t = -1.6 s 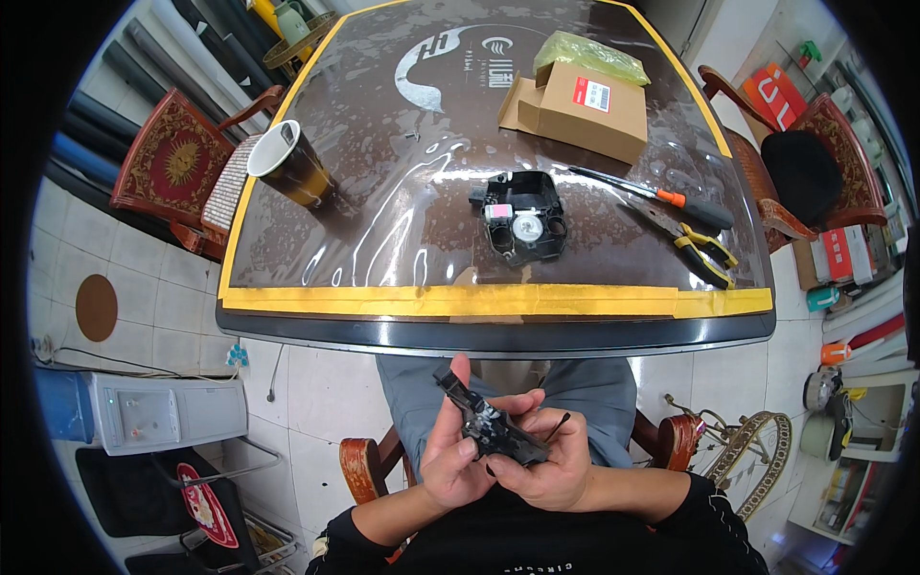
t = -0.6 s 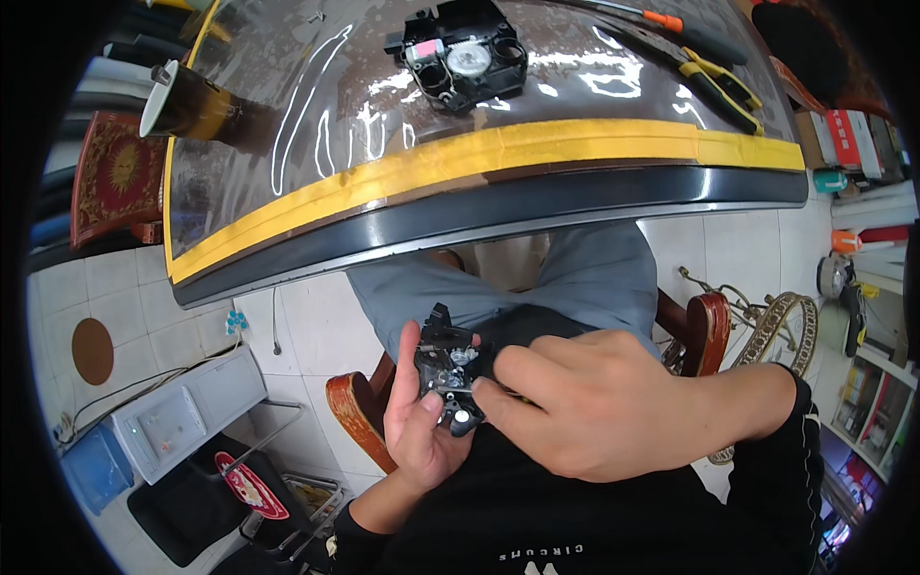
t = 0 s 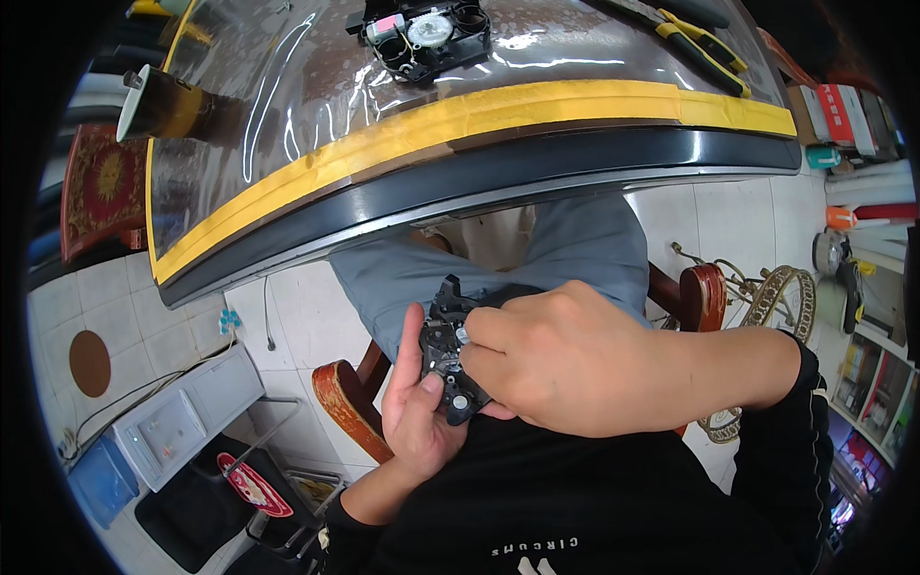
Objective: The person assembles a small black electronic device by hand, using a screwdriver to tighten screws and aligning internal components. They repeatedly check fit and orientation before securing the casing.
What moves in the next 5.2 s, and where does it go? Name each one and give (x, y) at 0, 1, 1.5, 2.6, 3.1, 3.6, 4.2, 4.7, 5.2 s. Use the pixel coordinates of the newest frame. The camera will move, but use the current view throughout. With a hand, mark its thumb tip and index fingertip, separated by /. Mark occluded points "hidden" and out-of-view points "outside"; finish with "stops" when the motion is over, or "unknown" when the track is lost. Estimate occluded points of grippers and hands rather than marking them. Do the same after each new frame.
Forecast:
black latch mechanism plate: (451, 355) (454, 360) (452, 358) (458, 366) (463, 347) (467, 365) (471, 363) (419, 302) (425, 290)
small yellow-handled screwdriver: hidden hidden hidden hidden hidden hidden (520, 318) (519, 364) hidden
left hand: (433, 379)/(415, 305) (437, 385)/(418, 308) (435, 383)/(433, 307) (440, 391)/(435, 315) (462, 386)/(441, 317) (446, 387)/(444, 311) (418, 366)/(444, 301) (345, 287)/(401, 247) (333, 281)/(388, 251)
right hand: (506, 390)/(514, 373) (511, 390)/(512, 369) (508, 387)/(513, 367) (505, 391)/(511, 375) (511, 414)/(513, 398) (525, 391)/(521, 372) (514, 324)/(493, 287) (503, 371)/(509, 362) (500, 349)/(505, 353)

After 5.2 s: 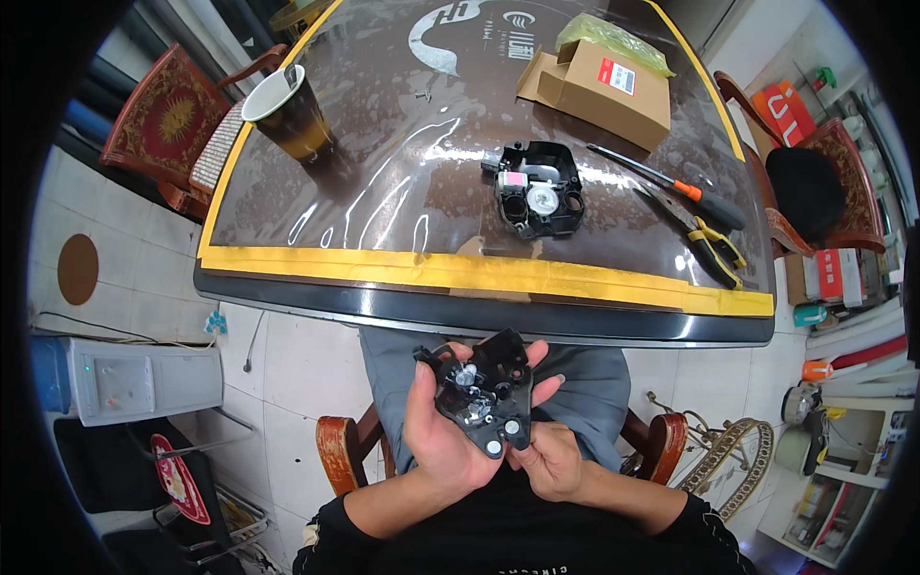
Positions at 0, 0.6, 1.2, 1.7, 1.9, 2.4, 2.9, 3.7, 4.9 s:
black latch mechanism plate: (483, 391) (502, 401) (471, 389) (467, 410) (475, 417) (484, 416) (519, 438) (518, 436) (500, 411)
small yellow-handled screwdriver: hidden hidden hidden (502, 432) (501, 438) (524, 403) (537, 371) (552, 369) hidden
left hand: (410, 360)/(464, 354) (427, 379)/(484, 369) (387, 371)/(452, 352) (401, 398)/(465, 374) (411, 404)/(474, 383) (421, 385)/(485, 371) (481, 379)/(548, 390) (474, 382)/(538, 396) (418, 401)/(480, 375)
right hand: (508, 447)/(510, 451) (516, 438)/(503, 432) (547, 420)/(536, 419) (497, 446)/(489, 412) (504, 451)/(492, 425) (526, 415)/(519, 396) (515, 385)/(494, 378) (540, 375)/(520, 359) (520, 447)/(507, 444)

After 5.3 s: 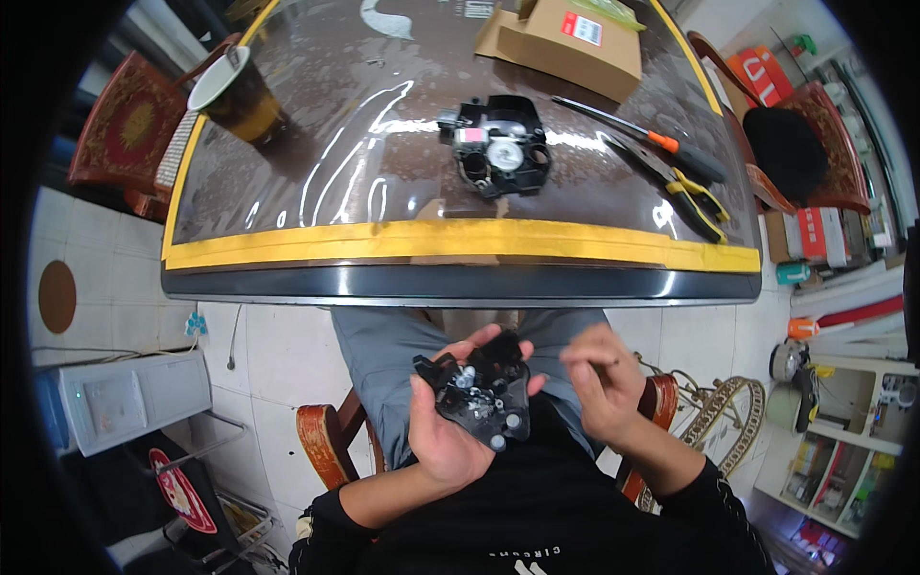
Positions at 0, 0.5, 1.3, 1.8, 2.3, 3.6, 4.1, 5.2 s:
black latch mechanism plate: (482, 391) (517, 415) (466, 370) (472, 372) (465, 385) (456, 391) (456, 382) (453, 379)
small yellow-handled screwdriver: (595, 364) (537, 329) hidden hidden hidden hidden hidden hidden
left hand: (402, 376)/(465, 341) (449, 361)/(534, 362) (376, 345)/(437, 338) (376, 350)/(451, 333) (366, 364)/(400, 299) (330, 402)/(421, 341) (337, 382)/(410, 327) (344, 413)/(401, 331)
right hand: (565, 368)/(563, 359) (517, 349)/(483, 352) (509, 411)/(496, 411) (510, 415)/(499, 415) (475, 445)/(504, 363) (503, 416)/(481, 417) (498, 418)/(475, 403) (496, 391)/(484, 375)

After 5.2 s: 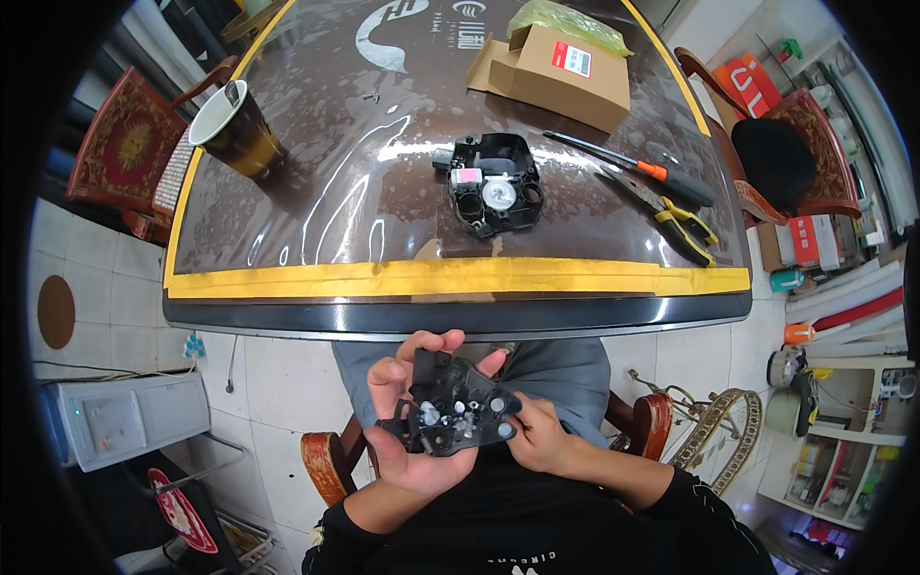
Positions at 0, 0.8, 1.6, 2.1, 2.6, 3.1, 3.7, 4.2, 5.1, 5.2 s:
black latch mechanism plate: (453, 408) (477, 430) (458, 417) (481, 433) (451, 413) (463, 414) (472, 430) (471, 431) (457, 410) (458, 411)
left hand: (353, 445)/(404, 368) (376, 475)/(452, 394) (350, 446)/(425, 379) (391, 485)/(460, 410) (350, 455)/(404, 391) (368, 466)/(418, 380) (409, 522)/(435, 420) (424, 527)/(444, 422) (352, 423)/(427, 365) (355, 424)/(431, 368)
right hand: (495, 417)/(483, 402) (479, 446)/(462, 420) (482, 430)/(473, 415) (474, 444)/(458, 417) (512, 416)/(503, 383) (485, 460)/(502, 381) (485, 464)/(506, 389) (485, 462)/(503, 388) (484, 426)/(467, 419) (483, 428)/(466, 419)

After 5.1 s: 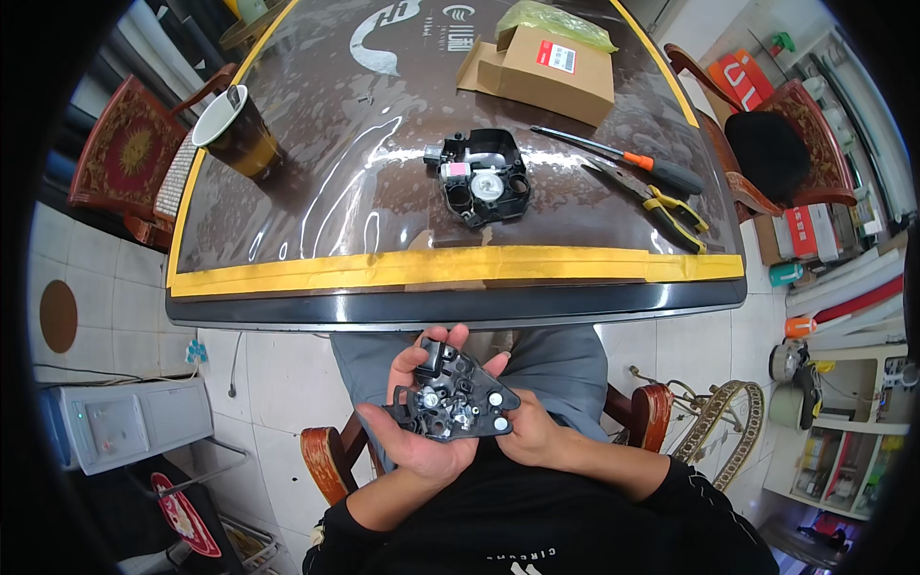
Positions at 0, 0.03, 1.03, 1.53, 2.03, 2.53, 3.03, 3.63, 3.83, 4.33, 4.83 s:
black latch mechanism plate: (451, 397) (452, 398) (447, 392) (453, 383) (333, 268) (370, 184) (370, 184) (363, 187) (362, 183) (439, 151) (521, 126)
small yellow-handled screwdriver: hidden hidden (530, 426) (530, 414) (580, 269) (546, 163) (552, 170) (571, 185) (573, 185) hidden hidden
left hand: (348, 409)/(421, 352) (351, 411)/(425, 355) (337, 404)/(392, 348) (354, 410)/(412, 315) (240, 247)/(302, 197) (323, 155)/(316, 136) (317, 135)/(317, 151) (346, 229)/(344, 163) (338, 222)/(338, 182) (374, 153)/(389, 120) (470, 108)/(485, 82)
right hand: (480, 417)/(464, 410) (479, 419)/(462, 410) (496, 430)/(500, 362) (480, 432)/(501, 348) (555, 275)/(572, 217) (556, 181)/(559, 144) (571, 169)/(581, 137) (566, 184)/(566, 150) (564, 187)/(565, 153) (538, 94)/(466, 125) (593, 90)/(488, 95)

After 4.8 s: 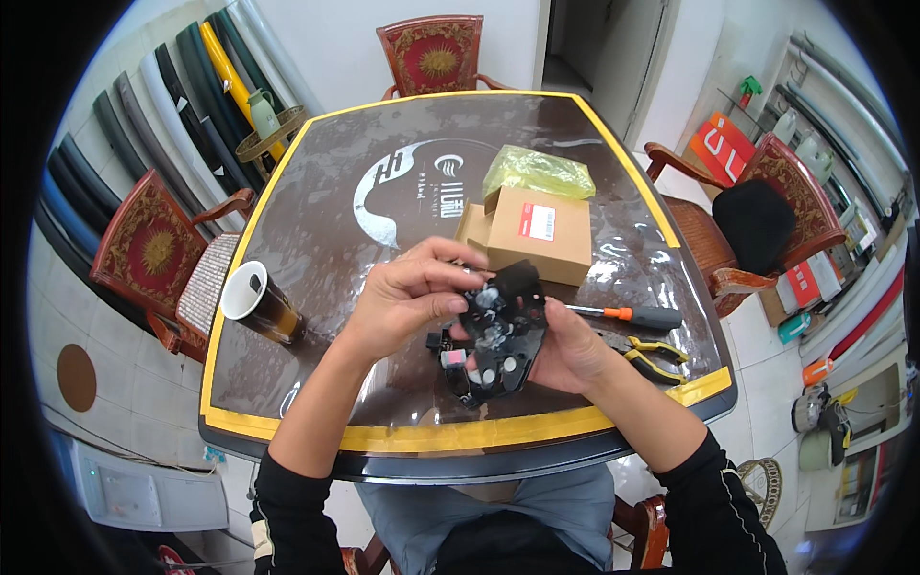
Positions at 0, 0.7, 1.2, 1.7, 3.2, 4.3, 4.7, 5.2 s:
black latch mechanism plate: (502, 328) (517, 300) (482, 367) (505, 346) (513, 333) (571, 289) (562, 294) (541, 302)
black housing with motor and white gear: (459, 365) (475, 371) (458, 388) (471, 381) (477, 380) (475, 328) stops
left hand: (458, 309)/(469, 284) (424, 374)/(445, 337) (431, 381)/(433, 365) (434, 381)/(437, 357) (448, 414)/(477, 334) (461, 391)/(467, 277) (461, 388)/(463, 269) (457, 386)/(459, 266)
right hand: (558, 294)/(473, 293) (507, 337)/(529, 272) (491, 411)/(490, 319) (504, 395)/(516, 299) (508, 380)/(532, 281) (602, 325)/(569, 237) (591, 333)/(557, 243) (554, 355)/(546, 252)

